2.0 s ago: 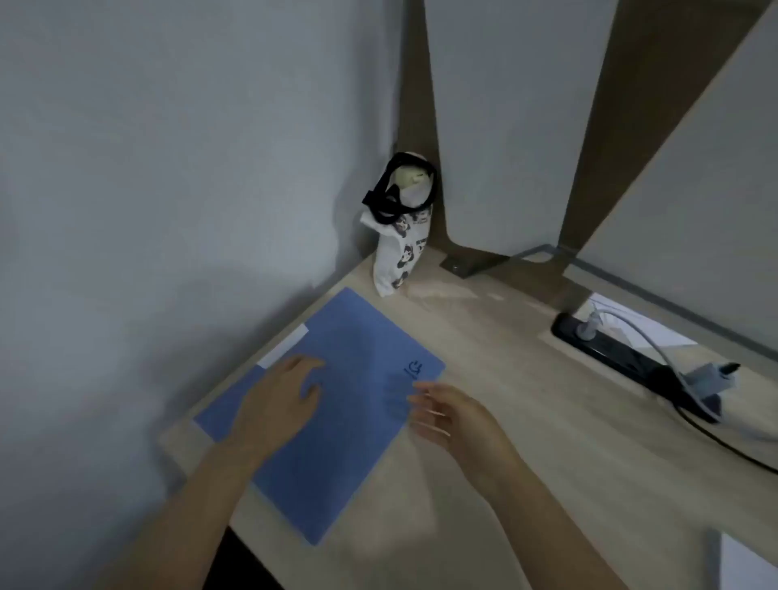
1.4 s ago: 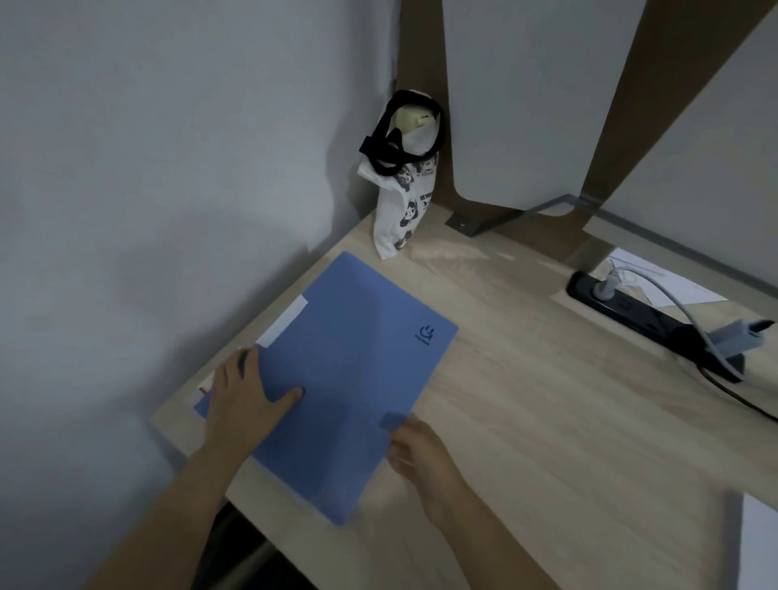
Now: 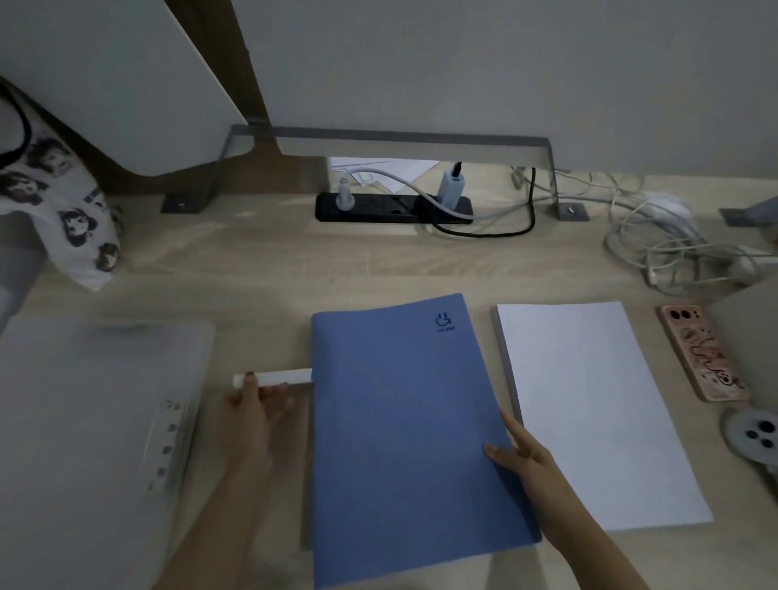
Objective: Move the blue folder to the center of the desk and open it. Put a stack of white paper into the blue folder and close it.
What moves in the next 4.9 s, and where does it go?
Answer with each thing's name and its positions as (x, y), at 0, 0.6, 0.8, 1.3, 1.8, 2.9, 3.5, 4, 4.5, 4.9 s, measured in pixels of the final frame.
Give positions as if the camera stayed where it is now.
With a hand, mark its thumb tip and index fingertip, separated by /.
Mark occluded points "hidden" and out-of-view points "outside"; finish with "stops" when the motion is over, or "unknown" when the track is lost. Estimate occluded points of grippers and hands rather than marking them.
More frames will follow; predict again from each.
blue folder: (411, 432) (406, 412) (404, 414) (383, 424) (308, 427) (325, 416) (344, 402) (360, 402) stops
white label strip: (275, 378) (286, 365) (286, 365) (286, 365) hidden hidden hidden hidden hidden hidden
left hand: (253, 376)/(277, 385) (362, 417)/(336, 376) (365, 412)/(335, 376) (349, 369)/(374, 376) (169, 387)/(177, 362) (363, 431)/(344, 396) (395, 427)/(373, 378) (411, 424)/(386, 379) (510, 415)/(499, 387) (541, 411)/(555, 412)
right hand: (482, 441)/(481, 400) (468, 453)/(477, 409) (462, 456)/(478, 402) (360, 430)/(356, 393) (286, 454)/(311, 384) (494, 405)/(513, 369) (530, 412)/(556, 380) (536, 409)/(562, 378) (572, 410)/(577, 390) (578, 419)/(573, 397)

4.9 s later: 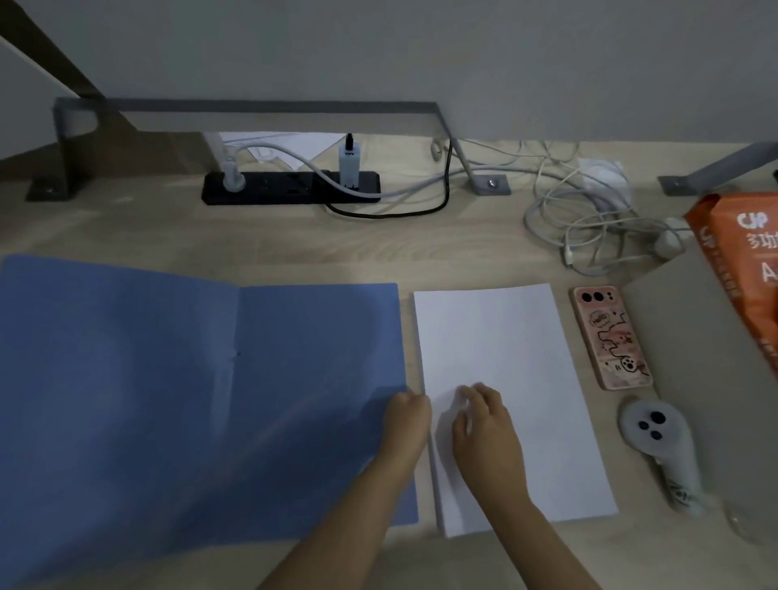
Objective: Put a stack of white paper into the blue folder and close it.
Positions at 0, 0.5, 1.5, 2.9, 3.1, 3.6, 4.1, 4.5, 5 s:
stack of white paper: (508, 401) (516, 399) (525, 399) (525, 398) (514, 401) (468, 379) (332, 407) (339, 392) (341, 389)
left hand: (419, 409)/(427, 412) (438, 398)/(447, 393) (455, 393)/(458, 369) (465, 382)/(448, 359) (460, 376)/(444, 374) (397, 369)/(403, 342) (227, 442)/(227, 420) (193, 527)/(209, 541) (185, 546)/(199, 554)
right hand: (461, 416)/(462, 392) (451, 398)/(464, 377) (466, 391)/(467, 374) (463, 407)/(466, 387) (472, 393)/(468, 380) (515, 391)/(511, 378) (373, 452)/(370, 433) (372, 442)/(370, 422) (370, 444)/(367, 425)

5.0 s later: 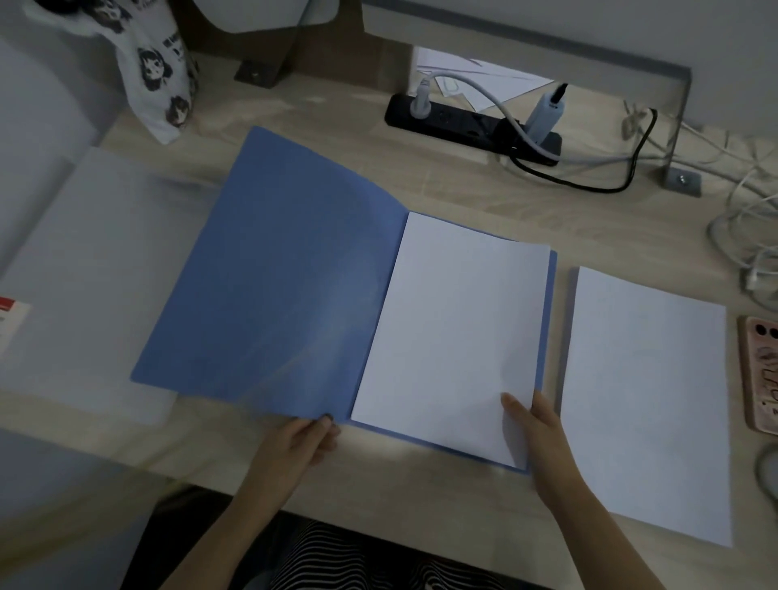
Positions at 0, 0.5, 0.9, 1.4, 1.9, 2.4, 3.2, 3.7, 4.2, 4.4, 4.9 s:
blue folder: (374, 316) (377, 313) (458, 333) (469, 339) (465, 338) (456, 350) (459, 358) (459, 354) (473, 349) (471, 345) (460, 351)
white label strip: hidden hidden (388, 256) (388, 256) (388, 256) (388, 256) (388, 256) (358, 269) (366, 290) (369, 291) (364, 303)
stack of white paper: (459, 337) (458, 339) (540, 314) hidden hidden hidden hidden hidden hidden hidden hidden
left hand: (327, 418)/(339, 428) (346, 416)/(339, 417) (382, 374)/(388, 383) (390, 374)/(395, 363) (387, 359)/(389, 351) (374, 338)/(366, 338) (379, 332)/(377, 349) (373, 314)/(336, 296) (382, 307)/(351, 311) (374, 296)/(363, 310) (365, 304)/(366, 315)
right hand: (505, 393)/(499, 375) (505, 389)/(498, 374) (541, 372)/(497, 376) (536, 371)/(509, 378) (523, 383)/(528, 374) (507, 382)/(506, 359) (509, 384)/(503, 368) (509, 380)/(499, 360) (526, 376)/(516, 357) (520, 374)/(513, 356) (508, 373)/(506, 351)

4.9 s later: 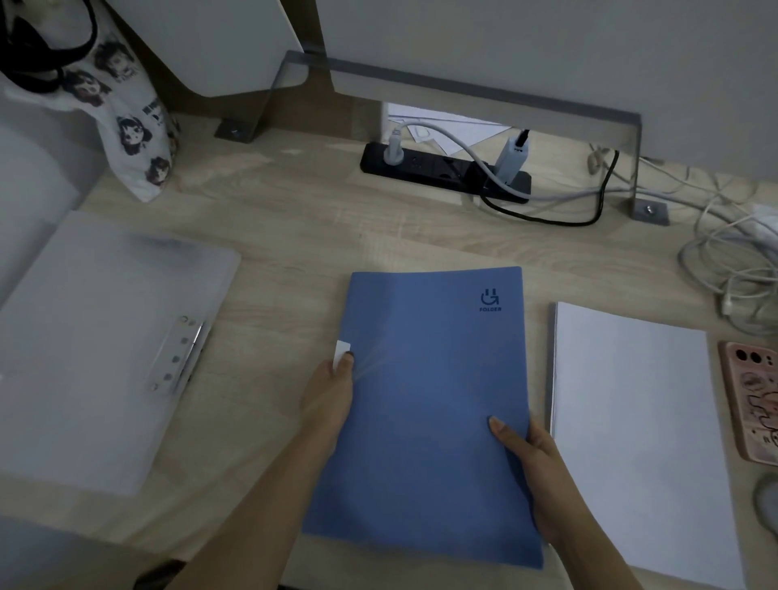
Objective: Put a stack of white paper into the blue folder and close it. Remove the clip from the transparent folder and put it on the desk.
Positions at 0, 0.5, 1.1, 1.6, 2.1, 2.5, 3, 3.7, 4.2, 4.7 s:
blue folder: (433, 408) (371, 336) (309, 338) (299, 337) stops
white label strip: (340, 356) (284, 291) (225, 302) stops
transparent folder with metal clips: (105, 347) (105, 347) (105, 347) (113, 352) (125, 364) (260, 335) (442, 390) (358, 372) (329, 355) (359, 354)
left hand: (346, 351)/(348, 361) (303, 315)/(279, 284) (266, 352)/(252, 333) (67, 343)/outside (0, 347)/outside (138, 319)/(141, 317) (372, 370)/(355, 346) (288, 322)/(340, 298) (170, 304)/(192, 302) (166, 339)/(182, 341)
right hand: (490, 420)/(486, 396) (407, 352)/(407, 334) (369, 361)/(387, 393) (172, 368)/(186, 362) (174, 374)/(188, 338) (316, 364)/(344, 319) (502, 419)/(524, 388) (377, 341)/(380, 293) (303, 362)/(340, 312) (329, 363)/(356, 320)

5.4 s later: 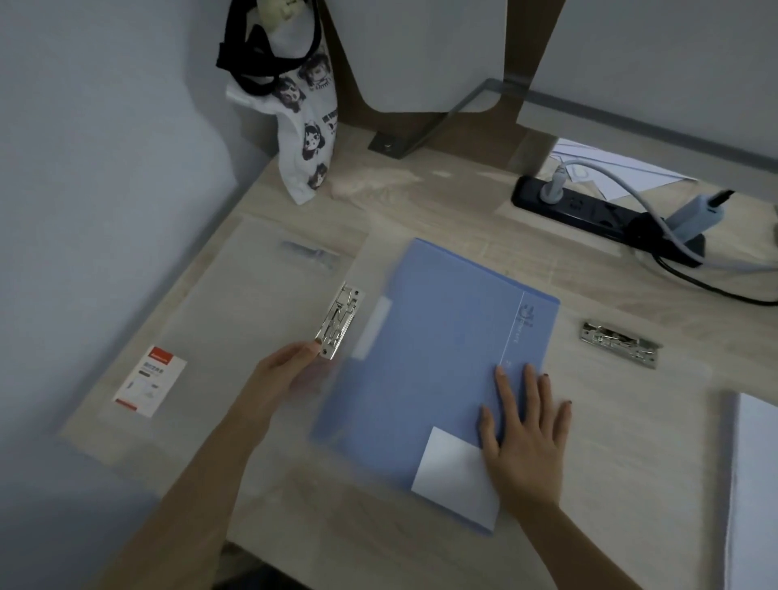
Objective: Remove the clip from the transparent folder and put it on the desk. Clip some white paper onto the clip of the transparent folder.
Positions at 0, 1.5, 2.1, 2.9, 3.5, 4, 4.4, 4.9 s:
left hand: (317, 344)/(331, 351) (542, 364)/(528, 333) (543, 368)/(532, 323) (542, 366)/(532, 324) (770, 549)/(735, 501) outside/(746, 496) outside/(750, 500) (770, 523)/outside
right hand: (484, 407)/(502, 367) (575, 376)/(590, 353) (589, 341)/(586, 320) (715, 373)/(705, 356) outside outside outside outside/(777, 532)

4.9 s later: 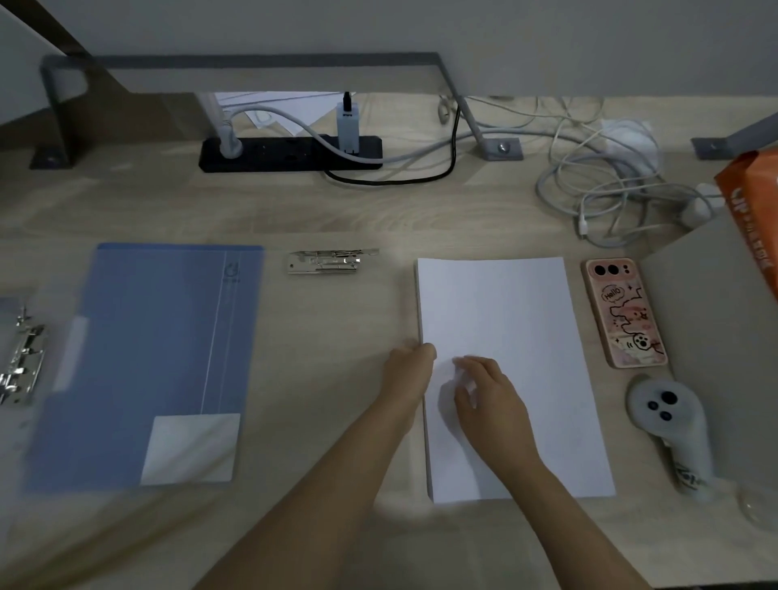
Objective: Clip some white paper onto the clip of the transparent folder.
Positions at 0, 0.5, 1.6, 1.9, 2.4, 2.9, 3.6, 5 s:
stack of white paper: (507, 371) (527, 374) (513, 376) (512, 376) (410, 367) (334, 390) (341, 378) (338, 372)
left hand: (431, 358)/(433, 365) (445, 380)/(463, 352) (454, 363)/(450, 368) (443, 367)/(443, 352) (324, 355)/(313, 339) (230, 374)/(236, 388) (241, 364)/(238, 376) (238, 360)/(237, 372)
right hand: (456, 381)/(455, 360) (465, 357)/(461, 351) (481, 355)/(463, 355) (487, 359)/(472, 352) (471, 355)/(456, 356) (385, 372)/(378, 387) (387, 358)/(382, 375) (386, 348)/(379, 351)

